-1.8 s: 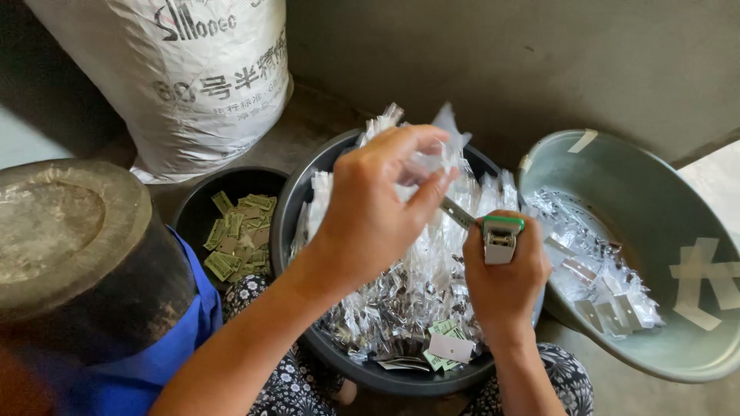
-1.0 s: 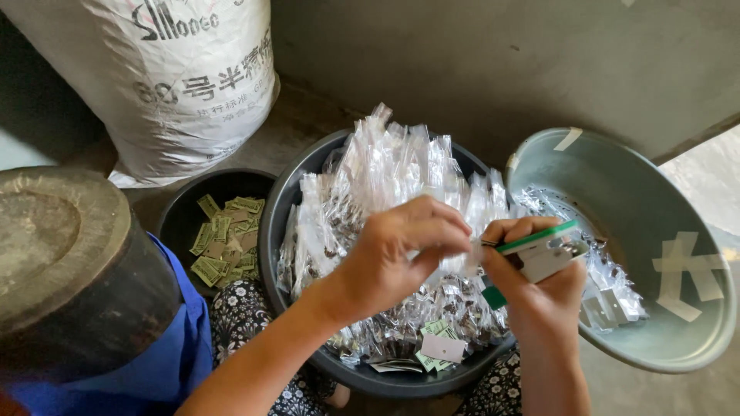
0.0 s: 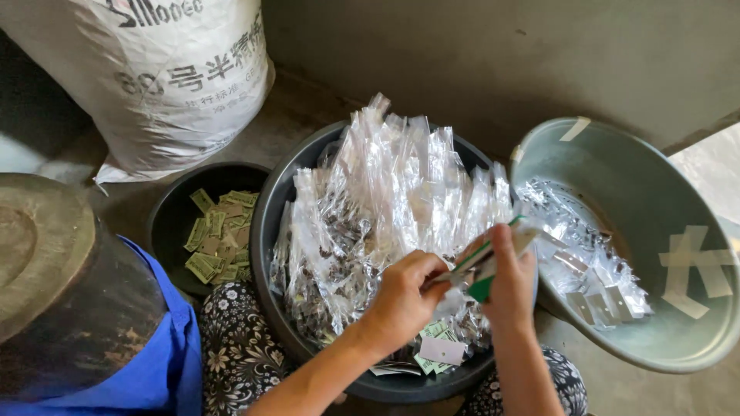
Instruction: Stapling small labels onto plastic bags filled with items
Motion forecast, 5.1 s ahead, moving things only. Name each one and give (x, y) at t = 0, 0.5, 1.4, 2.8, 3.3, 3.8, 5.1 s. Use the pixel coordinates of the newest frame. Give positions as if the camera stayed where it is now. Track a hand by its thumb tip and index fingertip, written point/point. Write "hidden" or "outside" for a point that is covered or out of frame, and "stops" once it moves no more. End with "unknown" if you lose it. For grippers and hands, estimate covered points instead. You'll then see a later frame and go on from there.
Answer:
green and white stapler: (495, 257) (552, 261) (491, 239) (487, 221) (489, 253) (520, 262) (544, 252)
bunch of filled plastic bags with gray-backed label: (449, 277) (506, 244) (432, 227) (451, 245) (430, 243) (470, 229) (470, 226)
left hand: (448, 285)/(446, 287) (353, 155)/(358, 155) (376, 159)/(360, 167) (447, 257)/(448, 248) (413, 245)/(407, 241) (291, 208)/(296, 211) (466, 261)/(453, 214)
right hand: (494, 232)/(485, 241) (529, 251)/(534, 246) (456, 239)/(474, 228) (488, 192)/(473, 204) (459, 259)/(461, 244) (491, 252)/(508, 245) (495, 252)/(519, 232)

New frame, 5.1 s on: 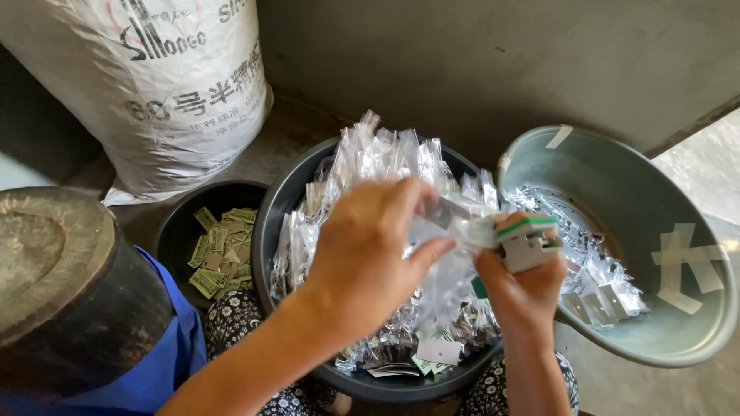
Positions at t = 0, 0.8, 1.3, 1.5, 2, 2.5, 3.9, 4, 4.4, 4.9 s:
green and white stapler: (523, 242) (536, 275) (494, 221) (484, 221) (467, 230) (487, 259) (480, 274) (480, 270) (640, 213) (622, 249)
bunch of filled plastic bags with gray-backed label: (451, 220) (457, 252) (451, 249) (439, 256) (429, 259) (433, 247) (437, 264) (440, 269) (577, 239) (633, 243)
left hand: (446, 249)/(431, 206) (460, 309)/(475, 272) (453, 261)/(457, 253) (448, 266)/(444, 253) (443, 273)/(431, 261) (435, 259)/(405, 245) (438, 272)/(453, 228) (453, 289)/(464, 232) (401, 333)/(416, 317) (347, 299)/(353, 286)
right hand: (479, 245)/(499, 225) (488, 279)/(513, 259) (495, 191)/(479, 209) (481, 192)/(475, 220) (459, 198)/(456, 225) (446, 255)/(464, 244) (458, 281)/(465, 263) (465, 284)/(471, 266) (613, 221)/(630, 210) (620, 247)/(625, 248)

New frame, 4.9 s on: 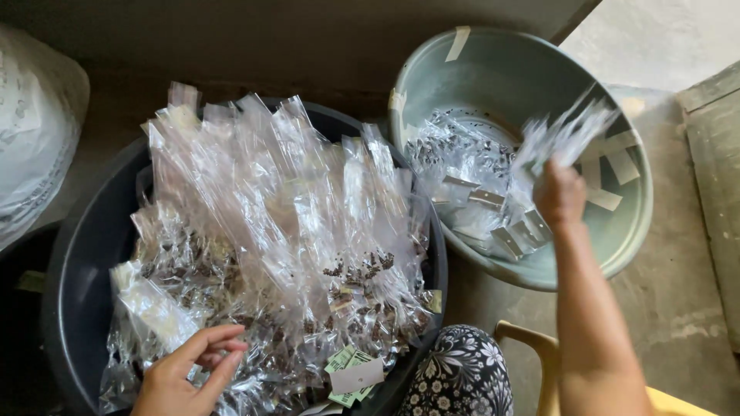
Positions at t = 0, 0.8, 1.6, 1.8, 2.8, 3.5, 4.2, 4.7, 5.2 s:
green and white stapler: (537, 200) (518, 275) (400, 308) (437, 302) (359, 345) (365, 307) (410, 261) (431, 258) (351, 290)
bunch of filled plastic bags with gray-backed label: (553, 156) hidden (518, 199) stops
gray-backed green label with plastic bags: (356, 376) (362, 361) (355, 299) (382, 282) (207, 380) (305, 346) (350, 259) (370, 249) (281, 296)
left hand: (234, 355)/(242, 329) (370, 387)/(362, 335) (221, 311)/(195, 317) (188, 288)/(194, 305) (240, 391)/(226, 380) (318, 348)/(302, 353) (252, 206)/(258, 224) (245, 194)/(235, 207) (216, 260)/(205, 243)
right hand: (540, 164)/(546, 164) (484, 271)/(486, 264) (369, 313)/(379, 292) (406, 297)/(421, 285) (279, 352)/(315, 331) (368, 280)/(343, 282) (374, 270)/(380, 254) (390, 257)/(405, 246) (312, 295)/(332, 289)

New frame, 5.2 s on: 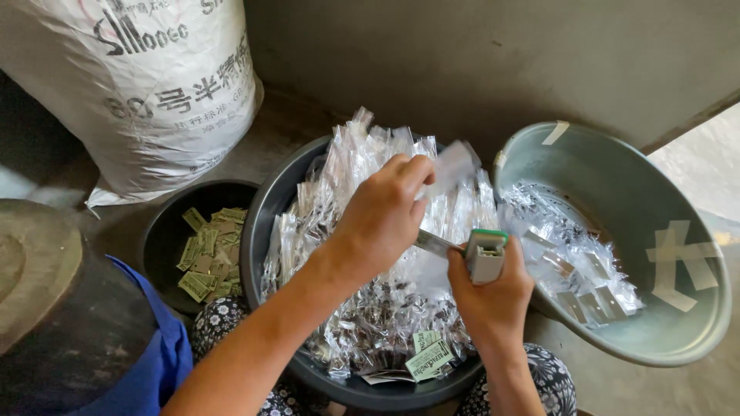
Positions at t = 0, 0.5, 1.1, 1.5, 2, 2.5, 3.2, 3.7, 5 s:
green and white stapler: (486, 254) (527, 257) (551, 259) (467, 255) (529, 268) (511, 267) (514, 265) (508, 270) (517, 239)
gray-backed green label with plastic bags: (437, 244) (451, 244) (457, 254) (437, 275) (481, 247) (453, 244) (449, 238) (441, 260) (415, 248)
left hand: (418, 202)/(426, 185) (473, 261)/(470, 226) (440, 262)/(436, 262) (422, 289)/(424, 290) (406, 185)/(386, 200) (387, 201)/(378, 202) (463, 267)/(452, 179) (438, 276)/(451, 271) (407, 264)/(393, 249)
right hand: (454, 252)/(472, 251) (480, 255)/(505, 244) (546, 239)/(543, 235) (451, 240)/(448, 256) (499, 261)/(513, 255) (474, 267)/(484, 258) (463, 256)/(493, 249) (464, 268)/(490, 257) (509, 211)/(506, 219)

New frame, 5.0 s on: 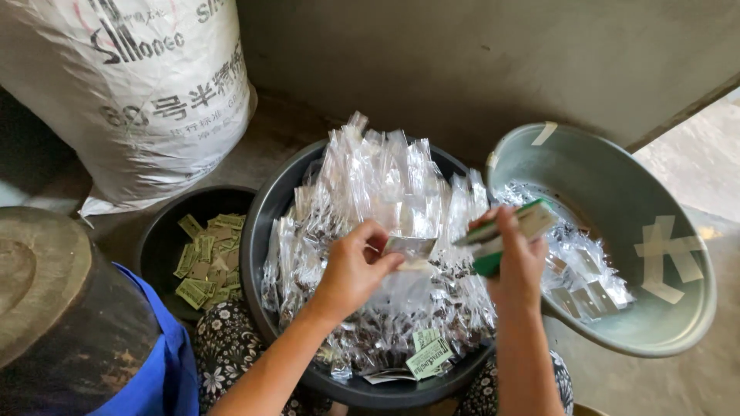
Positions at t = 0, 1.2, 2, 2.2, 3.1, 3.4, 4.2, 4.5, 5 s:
green and white stapler: (509, 235) (452, 270) (469, 284) (478, 273) (615, 167) (538, 253) (566, 295) (473, 316) (545, 295)
gray-backed green label with plastic bags: (410, 247) (409, 245) (421, 268) (430, 266) (601, 156) (526, 253) (555, 236) stops
green printed label with plastic bags: (429, 358) (429, 358) (429, 358) (429, 358) (429, 358) (429, 358) (430, 353) (440, 333) (490, 278)
left hand: (403, 262)/(389, 249) (417, 285)/(400, 203) (428, 277)/(432, 225) (431, 281)/(443, 251) (386, 343)/(396, 326) unknown
right hand: (500, 208)/(498, 216) (419, 273)/(429, 263) (450, 275)/(456, 263) (456, 277)/(463, 259) (623, 168)/(622, 171) (551, 256)/(550, 255) (536, 291)/(542, 285) (455, 336)/(462, 319) (512, 292)/(526, 284)

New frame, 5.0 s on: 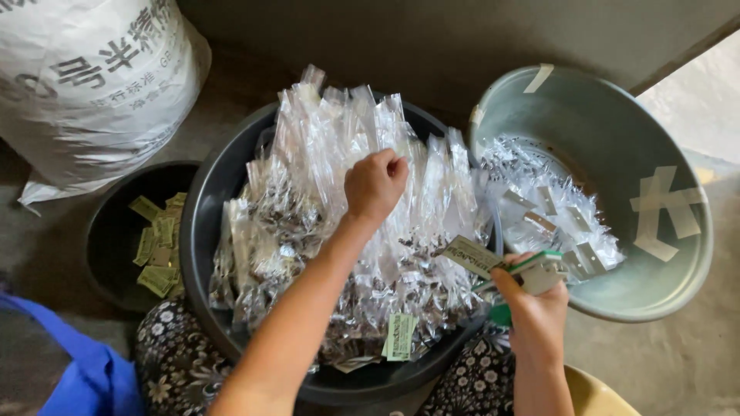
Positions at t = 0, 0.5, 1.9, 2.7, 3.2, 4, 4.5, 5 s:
green and white stapler: (532, 275) (537, 270) (489, 242) (585, 245) (561, 242) (520, 238) (522, 246) (509, 259)
green printed label with plastic bags: (472, 257) (476, 240) (445, 268) (530, 213) (501, 211) (436, 221) (426, 232) (435, 246)
left hand: (406, 164)/(394, 177) (399, 165)/(402, 169) (445, 286)/(441, 275) (413, 188)/(395, 193) (382, 174)/(380, 188) (420, 223)/(405, 214) (418, 258)/(386, 219) (417, 268)/(426, 251)
right hand: (495, 272)/(512, 263) (501, 260)/(516, 253) (502, 218)/(487, 231) (554, 226)/(573, 230) (524, 223)/(540, 224) (456, 226)/(484, 227) (462, 238)/(484, 234) (462, 253)/(484, 245)

